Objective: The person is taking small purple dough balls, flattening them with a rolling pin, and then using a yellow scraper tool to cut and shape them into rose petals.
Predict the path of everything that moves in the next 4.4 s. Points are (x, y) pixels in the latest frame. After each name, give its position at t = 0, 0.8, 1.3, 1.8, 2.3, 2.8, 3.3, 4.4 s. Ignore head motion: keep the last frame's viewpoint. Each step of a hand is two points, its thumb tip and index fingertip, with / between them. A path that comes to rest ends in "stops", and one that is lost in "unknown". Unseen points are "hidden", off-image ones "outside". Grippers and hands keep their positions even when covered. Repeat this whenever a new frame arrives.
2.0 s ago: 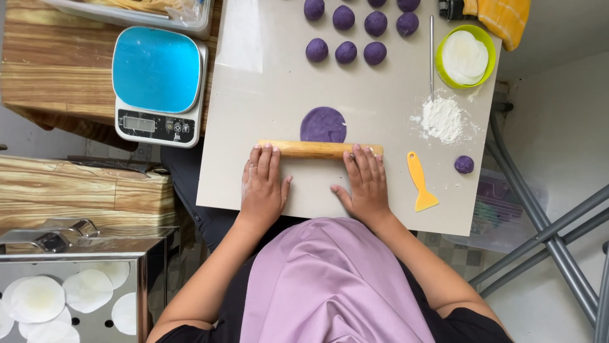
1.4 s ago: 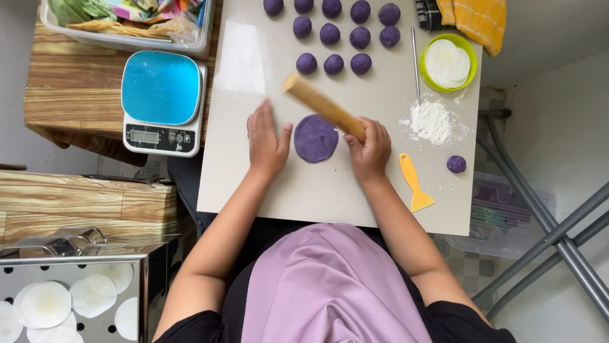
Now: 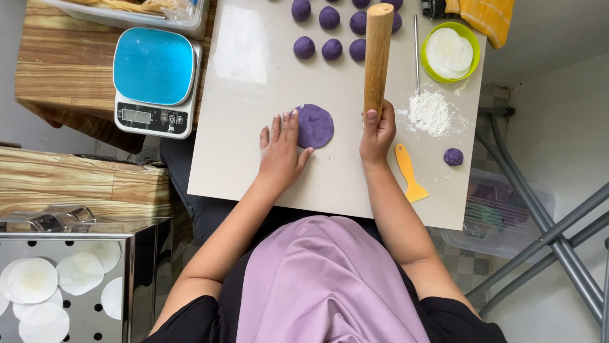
wooden rolling pin: (376, 71) (310, 141) (316, 111) (309, 126) (309, 133) (309, 111) (307, 129) (403, 51)
left hand: (312, 149)/(294, 113) (295, 125)/(277, 92) (298, 60)/(273, 31) (291, 95)/(273, 66) (289, 115)/(269, 82) (296, 70)/(264, 37) (290, 108)/(270, 75) (321, 137)/(315, 106)
right hand: (374, 109)/(370, 103) (327, 154)/(337, 127) (339, 82)/(358, 59) (333, 119)/(342, 95) (320, 139)/(342, 104) (327, 89)/(351, 56) (320, 149)/(330, 114) (385, 92)/(406, 67)

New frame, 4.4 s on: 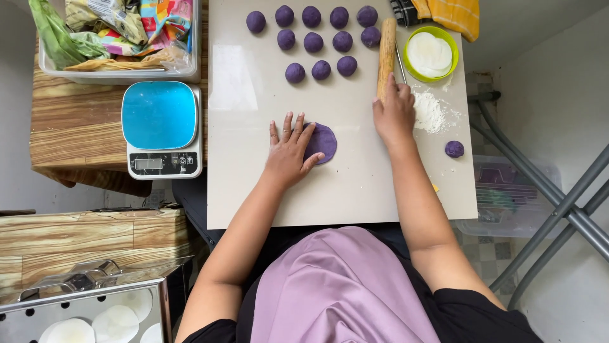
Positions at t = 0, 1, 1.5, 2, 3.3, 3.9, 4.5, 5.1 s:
wooden rolling pin: (386, 63) (386, 78) stops
yellow plastic scraper: (435, 188) (418, 160) (392, 150) (330, 142) (475, 139) (428, 160) (386, 170) (386, 168)
small purple dough piece: hidden hidden hidden hidden (449, 150) (394, 165) (365, 165) (364, 158)
left hand: (324, 154)/(313, 126) (315, 146)/(296, 115) (300, 139)/(296, 117) (281, 133)/(281, 109) (287, 132)/(287, 109) (289, 134)/(286, 111) stops
right hand: (376, 101)/(391, 75) (413, 168)/(425, 158) (385, 153)/(392, 148) (332, 147)/(333, 137) (470, 143)/(476, 146) (415, 164)/(452, 156) (387, 179)/(400, 157) (363, 166)/(368, 157)

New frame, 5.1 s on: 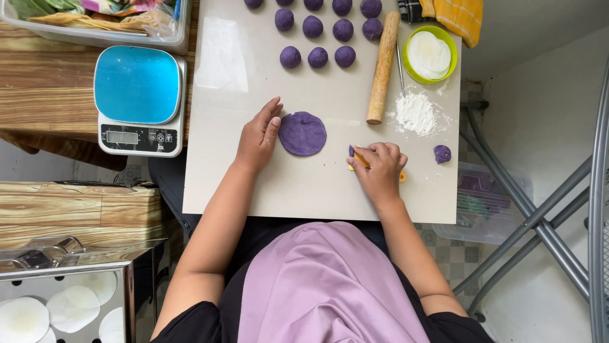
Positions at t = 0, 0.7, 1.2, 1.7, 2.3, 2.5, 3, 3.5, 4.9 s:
yellow plastic scraper: (366, 164) (366, 164) (366, 164) (366, 164) (366, 164) (366, 164) (366, 164) (366, 164) (375, 149)
small purple dough piece: (352, 152) (313, 123) (293, 120) (298, 119) (299, 122) (297, 121) (303, 123) (298, 133) hidden
left hand: (277, 118)/(280, 97) (285, 122)/(291, 111) (292, 117)/(294, 115) (295, 119)/(293, 115) (297, 121)/(297, 117) (295, 123)/(292, 121) (273, 114)/(282, 110) (276, 114)/(284, 112) (300, 133)/(300, 129)
right hand: (350, 160)/(356, 151) (317, 130)/(316, 125) (296, 125)/(296, 120) (303, 121)/(301, 120) (301, 123)/(302, 120) (299, 126)/(299, 121) (306, 125)/(306, 121) (299, 134)/(301, 132) (371, 139)/(377, 140)

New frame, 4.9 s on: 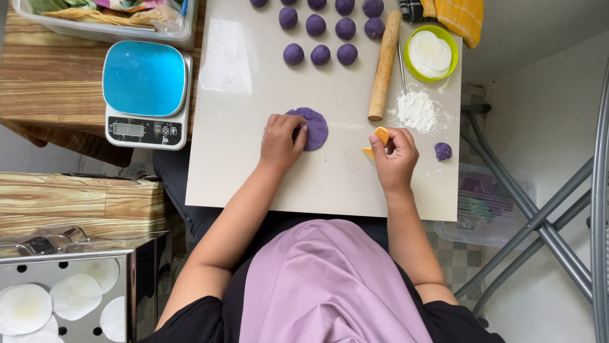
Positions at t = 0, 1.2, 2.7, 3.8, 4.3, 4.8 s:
yellow plastic scraper: (377, 142) (325, 126) (330, 116) (349, 108) (312, 109) (307, 99)
left hand: (303, 128)/(303, 125) (302, 127)/(299, 128) (299, 129)/(303, 127) (296, 127)/(300, 122) (289, 122)/(294, 118) (290, 121)/(294, 117)
right hand: (373, 134)/(379, 136) (316, 128)/(316, 126) (321, 115)/(326, 112) (339, 104)/(349, 105) (303, 115)/(303, 100) (297, 109)/(300, 98)

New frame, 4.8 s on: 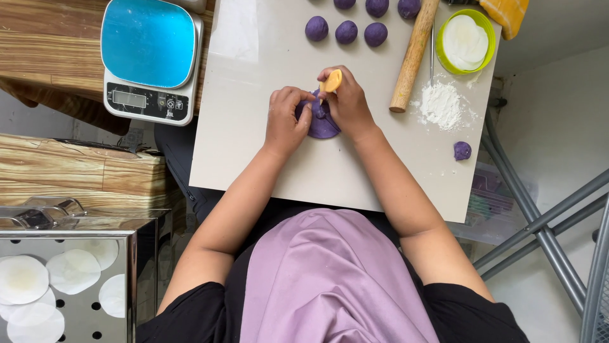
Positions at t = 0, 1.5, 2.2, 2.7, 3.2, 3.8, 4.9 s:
yellow plastic scraper: (330, 83) (297, 100) (342, 122) (332, 127) (318, 145) (382, 130) (387, 129)
left hand: (308, 105)/(313, 101) (282, 40)/(289, 34) (279, 32)/(285, 23) unknown
right hand: (317, 92)/(322, 80) (310, 104)/(292, 103) (325, 126)/(330, 119) (320, 131)/(324, 127) (309, 148)/(312, 144) (380, 141)/(394, 117) (321, 97)/(323, 100)

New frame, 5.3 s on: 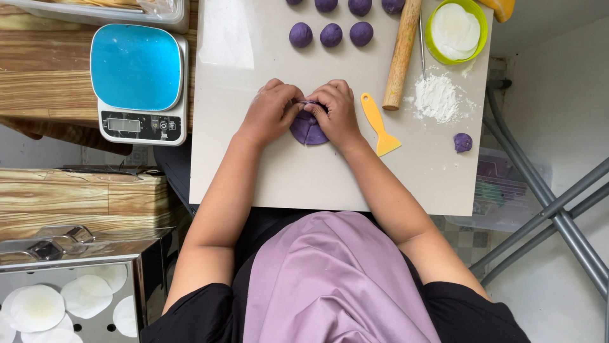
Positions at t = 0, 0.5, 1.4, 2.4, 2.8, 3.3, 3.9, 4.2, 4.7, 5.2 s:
left hand: (299, 106)/(300, 103) (299, 112)/(298, 111) (301, 116)/(302, 94) (300, 113)/(300, 110) (307, 117)/(306, 104) (304, 111)/(303, 111) (302, 116)/(303, 108) (303, 115)/(300, 113) (309, 118)/(301, 103) (303, 116)/(300, 112)

